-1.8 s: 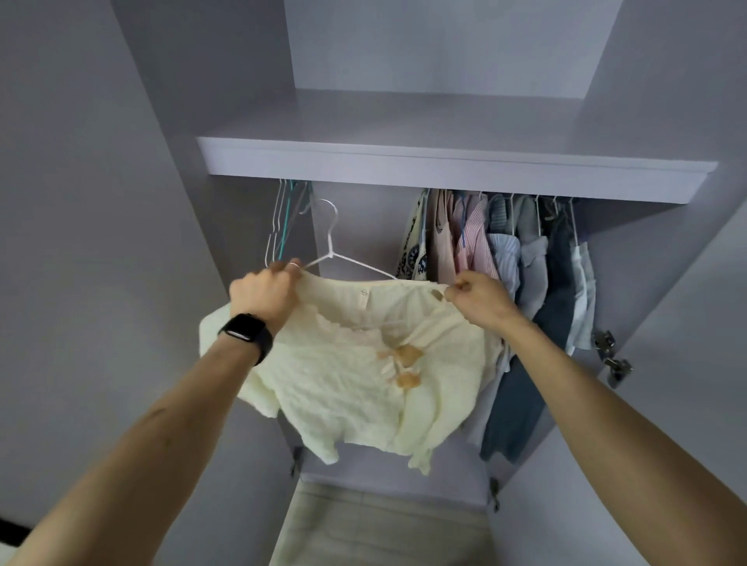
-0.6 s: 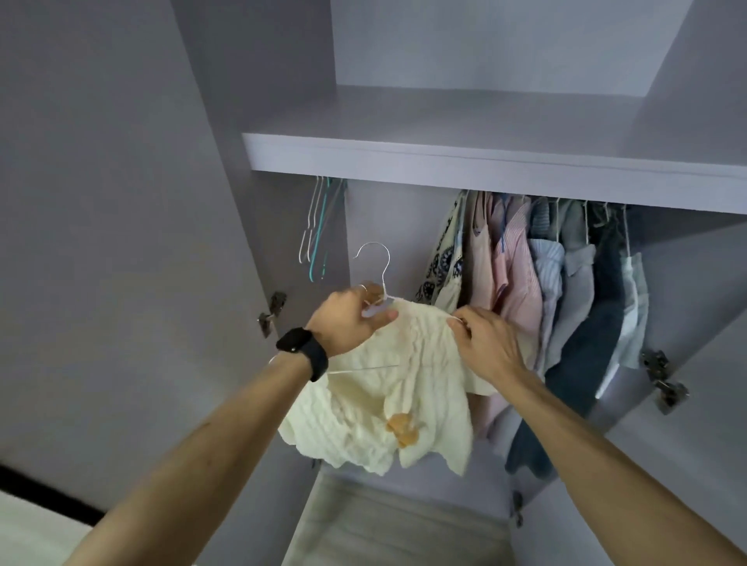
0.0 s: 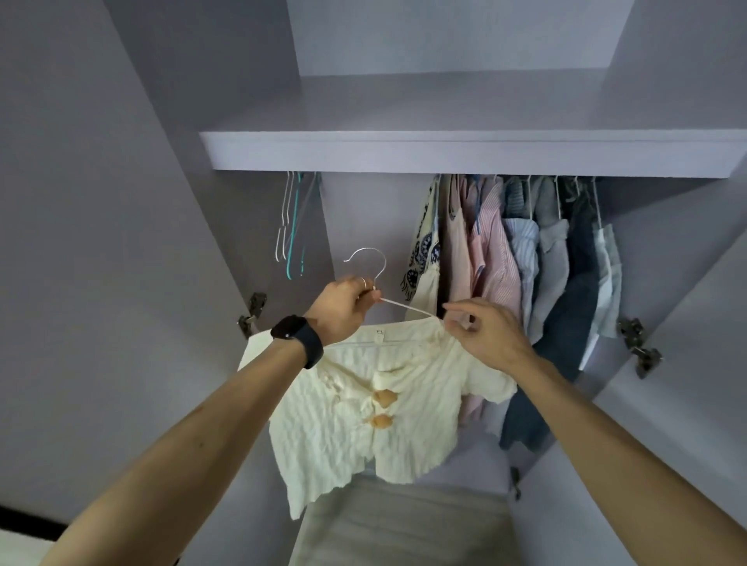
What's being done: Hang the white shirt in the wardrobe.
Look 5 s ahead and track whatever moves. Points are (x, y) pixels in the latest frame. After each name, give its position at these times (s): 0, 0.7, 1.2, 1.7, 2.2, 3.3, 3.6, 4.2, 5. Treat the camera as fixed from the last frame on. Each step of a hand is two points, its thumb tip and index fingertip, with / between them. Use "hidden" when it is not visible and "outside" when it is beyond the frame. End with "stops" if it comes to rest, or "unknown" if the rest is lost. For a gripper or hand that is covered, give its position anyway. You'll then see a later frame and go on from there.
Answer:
cream-white shirt with orange ornaments: (373, 403) (380, 388) (372, 386) (396, 404) (380, 390) (384, 281) (401, 286) stops
white wire hanger: (379, 300) (382, 294) (384, 299) (389, 295) (377, 288) (402, 190) (415, 196) (391, 193) hidden
left hand: (375, 291)/(374, 300) (373, 284)/(370, 289) (377, 287)/(374, 295) (385, 284)/(386, 281) (283, 280)/(279, 246) (257, 284)/(243, 249) (259, 284)/(246, 249) (309, 300)/(300, 260) (495, 408)/(509, 378)
right hand: (448, 323)/(444, 305) (458, 318)/(447, 300) (441, 326)/(436, 313) (422, 333)/(425, 337) (383, 304)/(383, 306) (397, 194)/(408, 198) (417, 210)/(432, 209) (396, 292)/(390, 279) (537, 443)/(540, 431)

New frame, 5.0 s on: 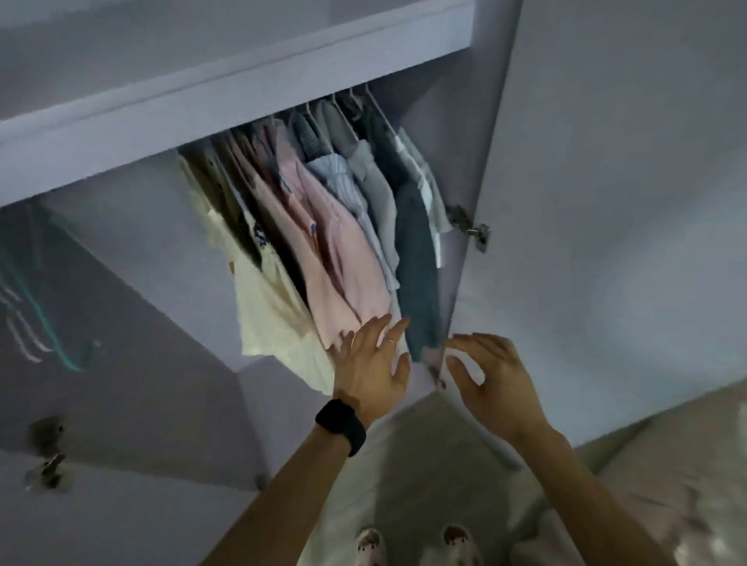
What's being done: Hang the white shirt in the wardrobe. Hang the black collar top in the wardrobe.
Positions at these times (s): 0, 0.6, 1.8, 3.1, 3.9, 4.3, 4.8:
left hand: (403, 356)/(400, 320) outside outside outside outside unknown
right hand: (451, 364)/(448, 350) outside outside outside outside unknown

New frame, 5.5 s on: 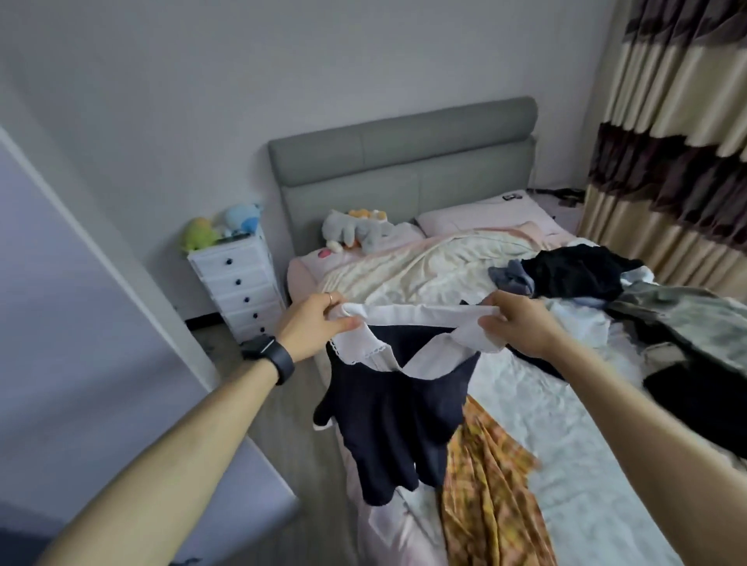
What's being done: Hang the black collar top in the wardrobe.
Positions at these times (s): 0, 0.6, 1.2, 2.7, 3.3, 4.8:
black top with white collar: (399, 391) (350, 415) outside hidden hidden outside
left hand: (361, 319)/(340, 322) (289, 370)/(264, 374) outside unknown
right hand: (486, 320)/(482, 316) (412, 358)/(413, 354) (167, 436)/(182, 425) outside unknown

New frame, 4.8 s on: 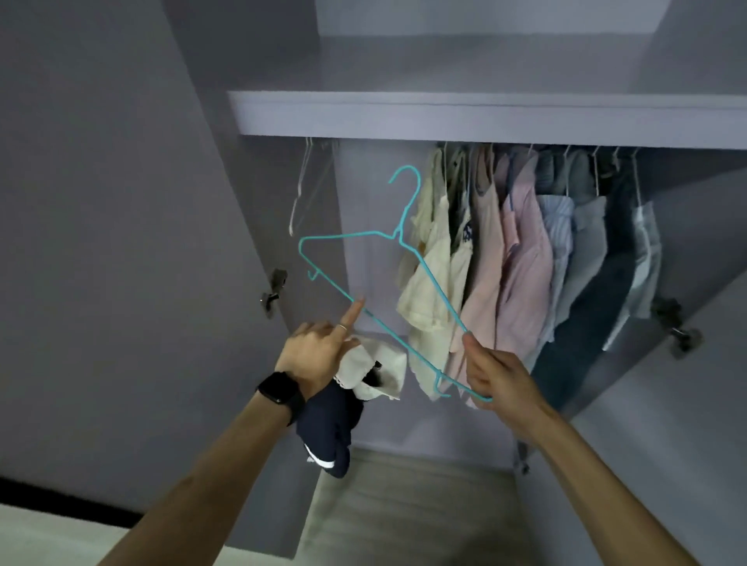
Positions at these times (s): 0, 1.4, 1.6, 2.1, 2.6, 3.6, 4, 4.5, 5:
black top with white collar: (341, 403) (441, 380) (421, 374) (468, 375) (446, 382) (426, 344) (391, 344) (391, 339) (438, 300)
teal hanger: (391, 280) (461, 324) (438, 300) (473, 294) (514, 330) (477, 177) (528, 139) (400, 214) (479, 242)
left hand: (358, 338)/(356, 294) (400, 304)/(400, 302) (360, 329)/(358, 330) (417, 356)/(400, 361) (384, 317)/(398, 302) (366, 221)/(377, 225) (373, 215)/(382, 219) (299, 203)/(304, 215) (297, 200)/(304, 195)
right hand: (460, 338)/(495, 375) (465, 342)/(472, 342) (463, 321)/(465, 323) (483, 306)/(489, 307) (496, 348)/(513, 350) (537, 181)/(542, 191) (571, 154)/(583, 160) (450, 243)/(454, 265) (488, 219)/(500, 256)

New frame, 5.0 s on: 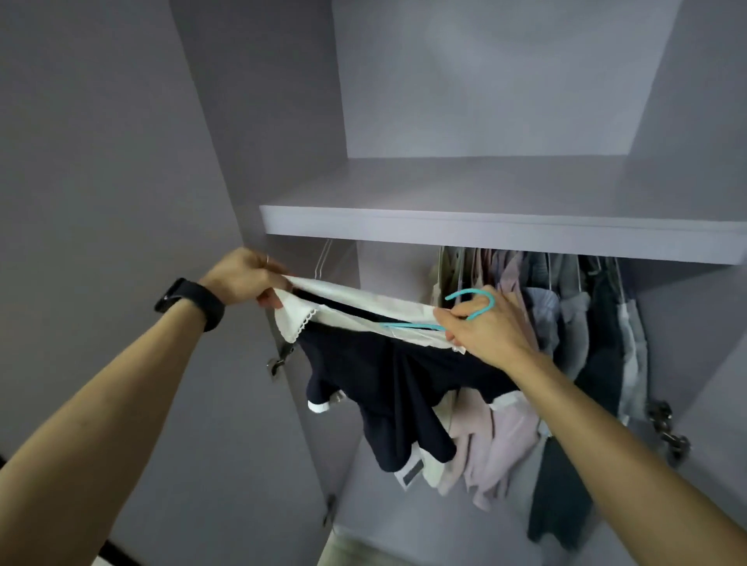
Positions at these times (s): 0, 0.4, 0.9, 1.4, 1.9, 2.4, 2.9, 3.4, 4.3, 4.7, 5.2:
black top with white collar: (391, 373) (408, 430) (383, 425) (375, 416) (354, 412) (368, 424) (376, 420) (393, 431) (364, 380) (391, 334) (403, 346)
teal hanger: (430, 324) (412, 329) (404, 327) (362, 335) (360, 349) (379, 344) (393, 349) (392, 338) (386, 317) (411, 271) (423, 272)
left hand: (281, 286)/(288, 282) (387, 328)/(374, 330) (393, 329)/(394, 340) (359, 337)/(350, 349) (362, 339)/(359, 343) (377, 333)/(375, 344) (394, 338)/(391, 345) (399, 325)/(398, 326) (279, 330)/(274, 296) stops
right hand: (436, 306)/(448, 338) (400, 308)/(423, 333) (443, 311)/(441, 309) (436, 340)/(435, 336) (452, 376)/(445, 367) (428, 358)/(435, 369) (419, 358)/(414, 359) (416, 364)/(431, 369) (382, 327)/(387, 334) (397, 285)/(412, 283) (415, 296)/(428, 295)

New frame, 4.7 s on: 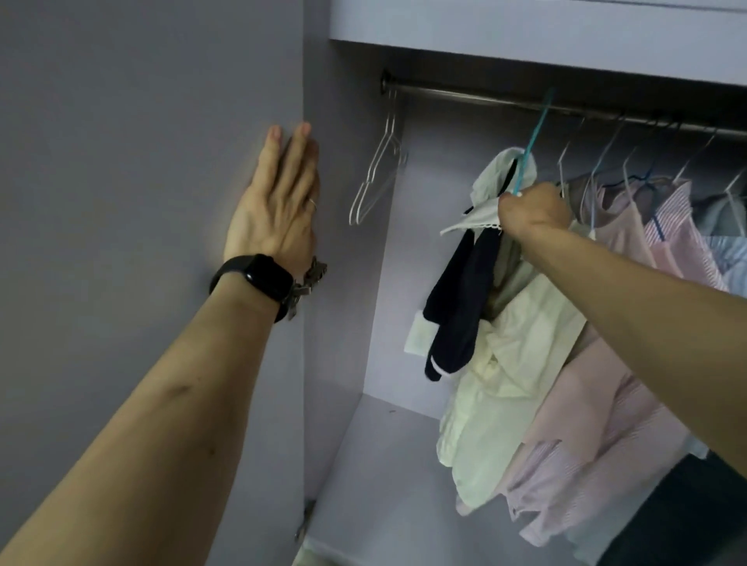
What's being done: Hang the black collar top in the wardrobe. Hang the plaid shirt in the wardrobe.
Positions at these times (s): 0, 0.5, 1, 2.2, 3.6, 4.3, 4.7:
black top with white collar: (473, 274) (481, 298) (477, 232) (631, 179) hidden hidden hidden
teal hanger: (519, 184) (529, 194) (534, 158) (684, 51) hidden hidden hidden
left hand: (319, 219)/(325, 159) (319, 223)/(326, 161) (320, 221)/(325, 158) (489, 295)/(476, 228) unknown
right hand: (508, 195)/(522, 200) (515, 224)/(530, 229) (527, 167)/(537, 174) (648, 327)/(631, 287) unknown

